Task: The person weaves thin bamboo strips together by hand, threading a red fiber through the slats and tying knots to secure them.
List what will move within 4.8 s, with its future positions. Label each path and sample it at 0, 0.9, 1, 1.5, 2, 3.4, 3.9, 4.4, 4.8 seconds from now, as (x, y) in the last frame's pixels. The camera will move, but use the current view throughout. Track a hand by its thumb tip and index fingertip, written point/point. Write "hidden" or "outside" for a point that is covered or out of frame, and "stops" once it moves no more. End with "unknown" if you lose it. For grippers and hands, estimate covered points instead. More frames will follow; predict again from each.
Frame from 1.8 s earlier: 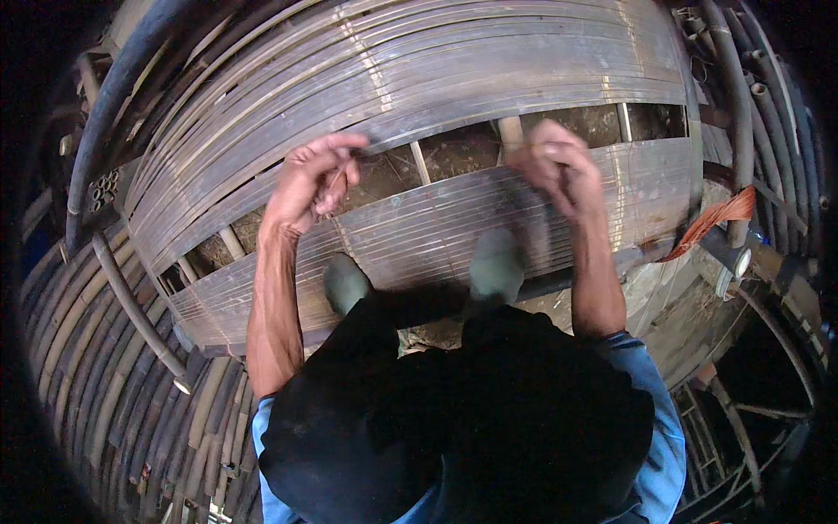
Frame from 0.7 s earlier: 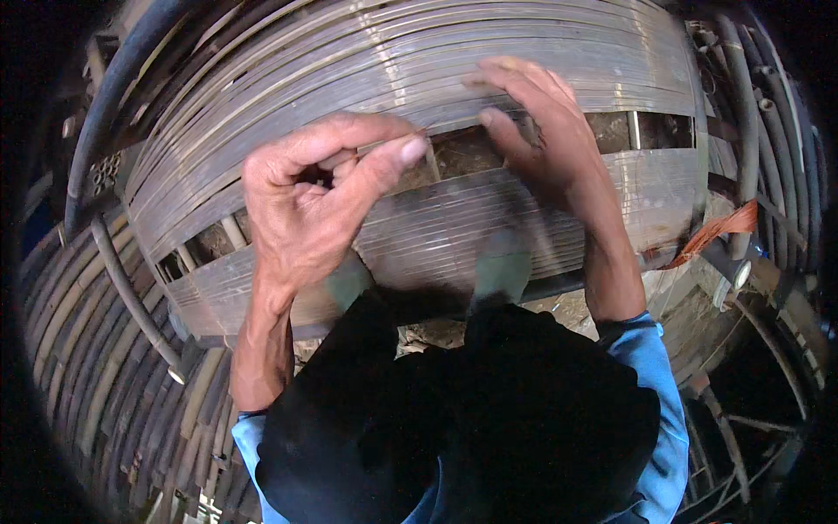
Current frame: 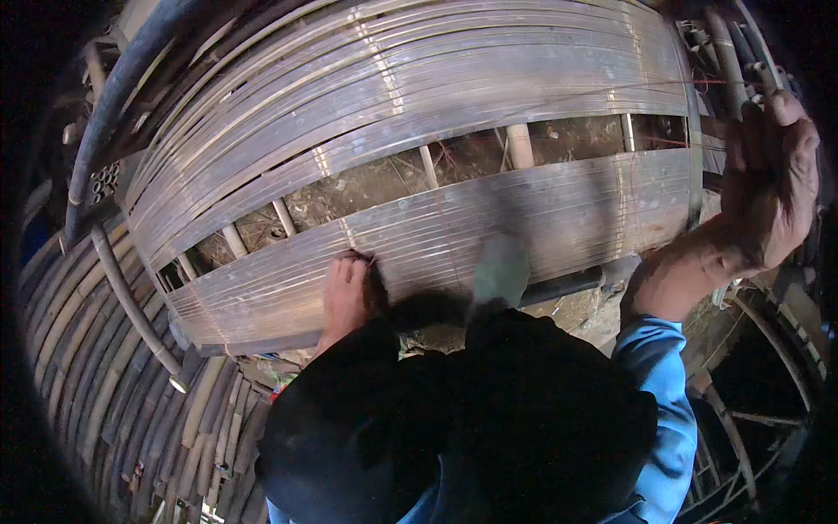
thin red fiber: (681, 83) (419, 92) (561, 108) (347, 231) (361, 324) hidden hidden (429, 213) (446, 229)
left hand: (370, 278)/(359, 263) (355, 260)/(347, 185) (310, 231)/(303, 211) (235, 292)/(226, 295) (237, 374)/(229, 370) (264, 221)/(260, 224) (426, 216)/(410, 209) (391, 248)/(396, 246) (350, 223)/(369, 248)

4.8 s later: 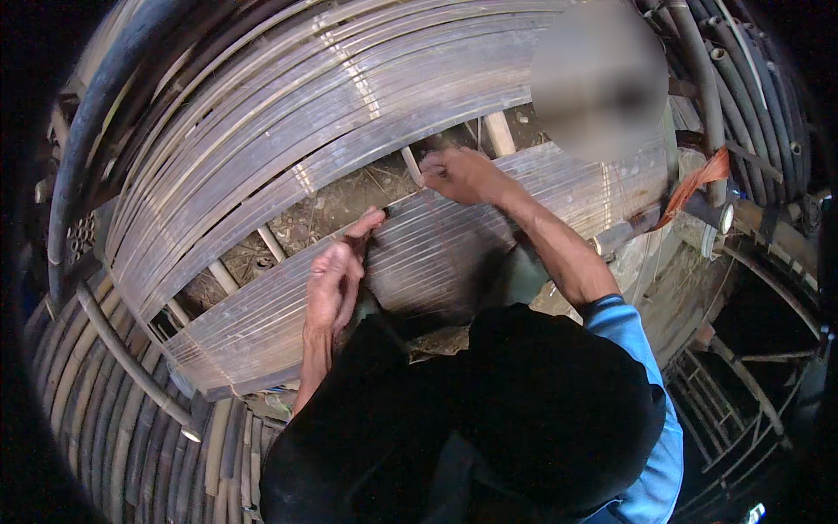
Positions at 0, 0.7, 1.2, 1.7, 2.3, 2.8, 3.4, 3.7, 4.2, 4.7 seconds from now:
thin red fiber: (439, 229) (386, 268) hidden hidden hidden hidden hidden hidden hidden hidden
long thin bamboo slat: (359, 164) (359, 164) (317, 190) (322, 203) (380, 199) (359, 211) (365, 202) stops
thin red fiber: hidden hidden hidden hidden hidden hidden (608, 149) (676, 171) (586, 118) (600, 118)
left hand: (345, 236)/(367, 259) (340, 271)/(347, 309) (273, 287)/(264, 286) (290, 227)/(265, 220) (284, 248)/(278, 249) (273, 248)/(265, 247) (454, 180)/(470, 157) (674, 164)/(678, 141) (548, 119)/(543, 115) (583, 106)/(579, 107)
right hand: (425, 179)/(427, 170) (397, 268)/(411, 250) (456, 134)/(445, 120) (456, 148)/(451, 130) (593, 96)/(599, 90) (612, 136)/(625, 132) (623, 173)/(624, 185) (676, 178)/(670, 181) (617, 101)/(612, 97) (619, 117)/(619, 114)

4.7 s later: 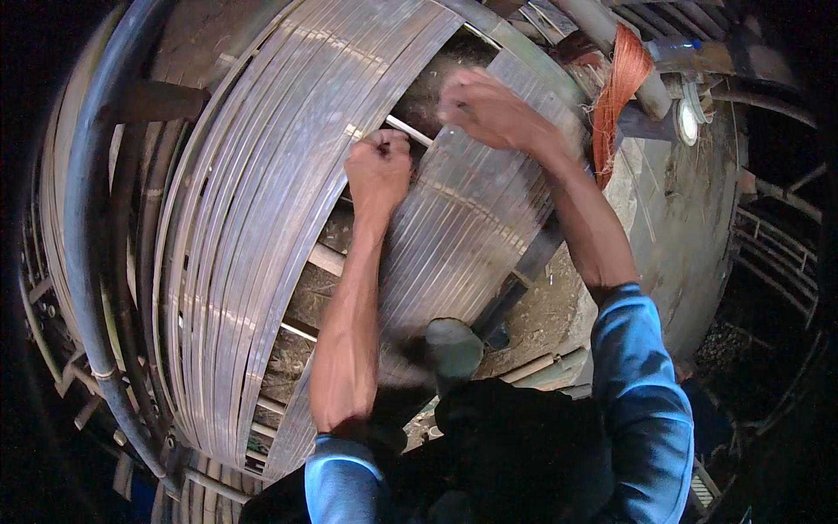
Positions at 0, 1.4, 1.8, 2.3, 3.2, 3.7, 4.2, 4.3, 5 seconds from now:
thin red fiber: hidden hidden hidden hidden hidden hidden (262, 440) (278, 438) (303, 321)
thin red fiber: (427, 135) (443, 136) (441, 165) hidden hidden hidden hidden hidden hidden
left hand: (397, 142)/(401, 140) (413, 156)/(412, 160) (394, 185)/(389, 178) (285, 402)/(276, 398) (326, 366)/(322, 365) (299, 408)/(307, 414) (227, 498)/(235, 498) (236, 521)/(233, 516) (297, 338)/(295, 333)
right hand: (445, 114)/(447, 105) (515, 87)/(501, 110) (541, 149)/(535, 176) (512, 245)/(512, 235) (311, 314)/(314, 297) (320, 306)/(329, 290) (328, 300)/(332, 288) (313, 283)/(314, 271) (320, 299)/(314, 291)

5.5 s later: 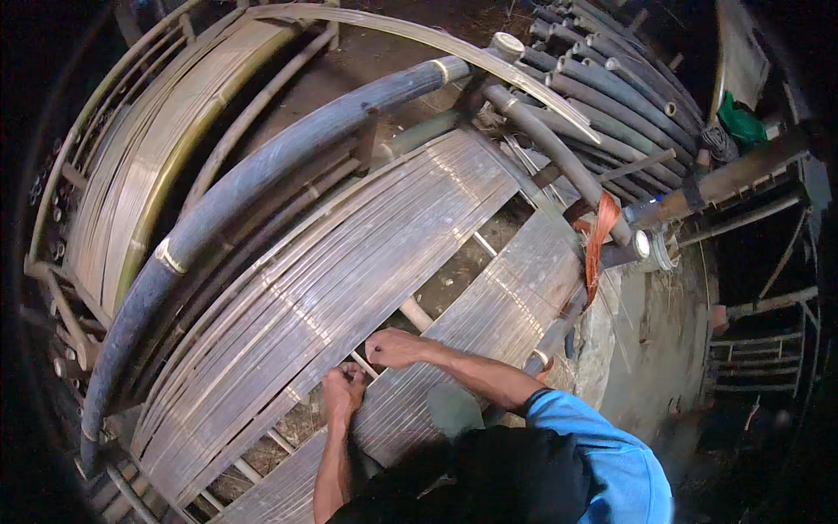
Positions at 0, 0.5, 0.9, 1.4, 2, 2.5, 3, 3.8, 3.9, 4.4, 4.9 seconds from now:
thin red fiber: (365, 368) (370, 373) (347, 361) (375, 338) (338, 440) (367, 392) (354, 436) (372, 386) (369, 384) (374, 391) (384, 397)
left hand: (353, 369)/(352, 372) (339, 375)/(309, 339) (294, 416)/(283, 403) outside (292, 501)/(285, 510) (353, 414)/(347, 409) outside (362, 400)/(358, 397) (357, 397)/(353, 396) (366, 418)/(366, 422) (365, 441)/(374, 464)
right hand: (370, 358)/(372, 358) (403, 366)/(384, 363) (409, 300)/(407, 299) (404, 269)/(406, 268) (384, 362)/(388, 356) (378, 369)/(374, 355) (374, 373)/(364, 357) (381, 367)/(385, 360) (376, 365)/(374, 355) (373, 368)/(371, 360) (375, 369)/(376, 369)

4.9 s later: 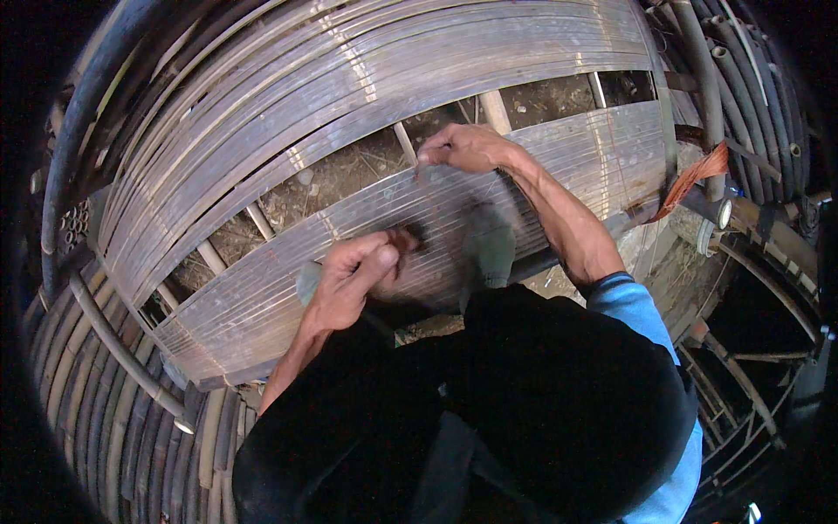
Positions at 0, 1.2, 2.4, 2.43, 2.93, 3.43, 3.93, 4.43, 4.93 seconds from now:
thin red fiber: (426, 196) (310, 252) hidden hidden hidden (466, 126) (424, 150) (428, 157) (430, 162)
left hand: (386, 248)/(383, 284) (155, 401)/(180, 425) (411, 162)/(395, 180) (409, 165)/(395, 181) (411, 165)/(405, 166) (423, 167)/(425, 170) (403, 168)/(412, 171) (403, 163)/(414, 161) (420, 171)/(426, 164)
right hand: (422, 160)/(419, 162) (422, 164)/(419, 158) (448, 140)/(446, 132) (452, 136)/(450, 126) (529, 65)/(521, 25) unknown

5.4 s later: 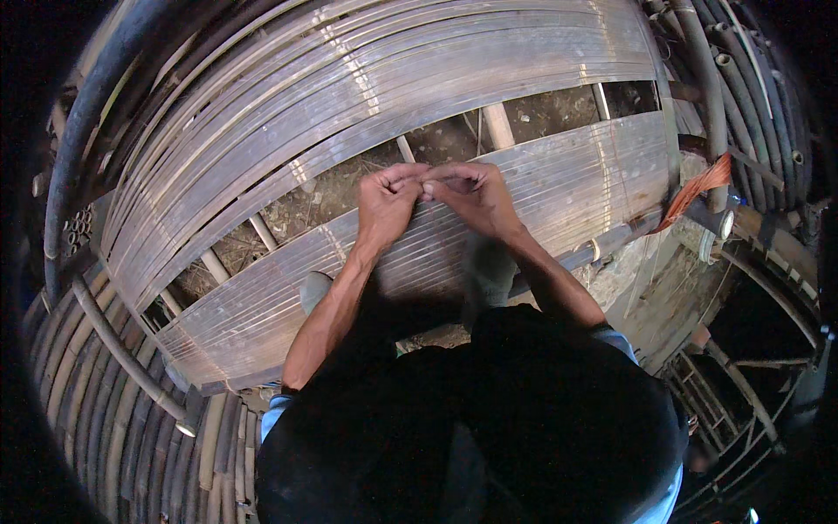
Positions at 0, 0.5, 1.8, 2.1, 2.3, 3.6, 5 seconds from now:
thin red fiber: (423, 186) (428, 182) (417, 175) (425, 179) (421, 190) (410, 194) (413, 212)
left hand: (420, 178)/(427, 172) (419, 178)/(418, 165) (410, 179)/(409, 168) (409, 183)/(411, 184) (408, 190)/(411, 192) (407, 201)/(406, 198) (380, 220)/(366, 215)
right hand: (426, 190)/(423, 185) (433, 185)/(441, 178) (427, 185)/(428, 180) (436, 175)/(431, 174) (435, 175)/(431, 174) (420, 198)/(411, 184) (442, 172)/(448, 166)

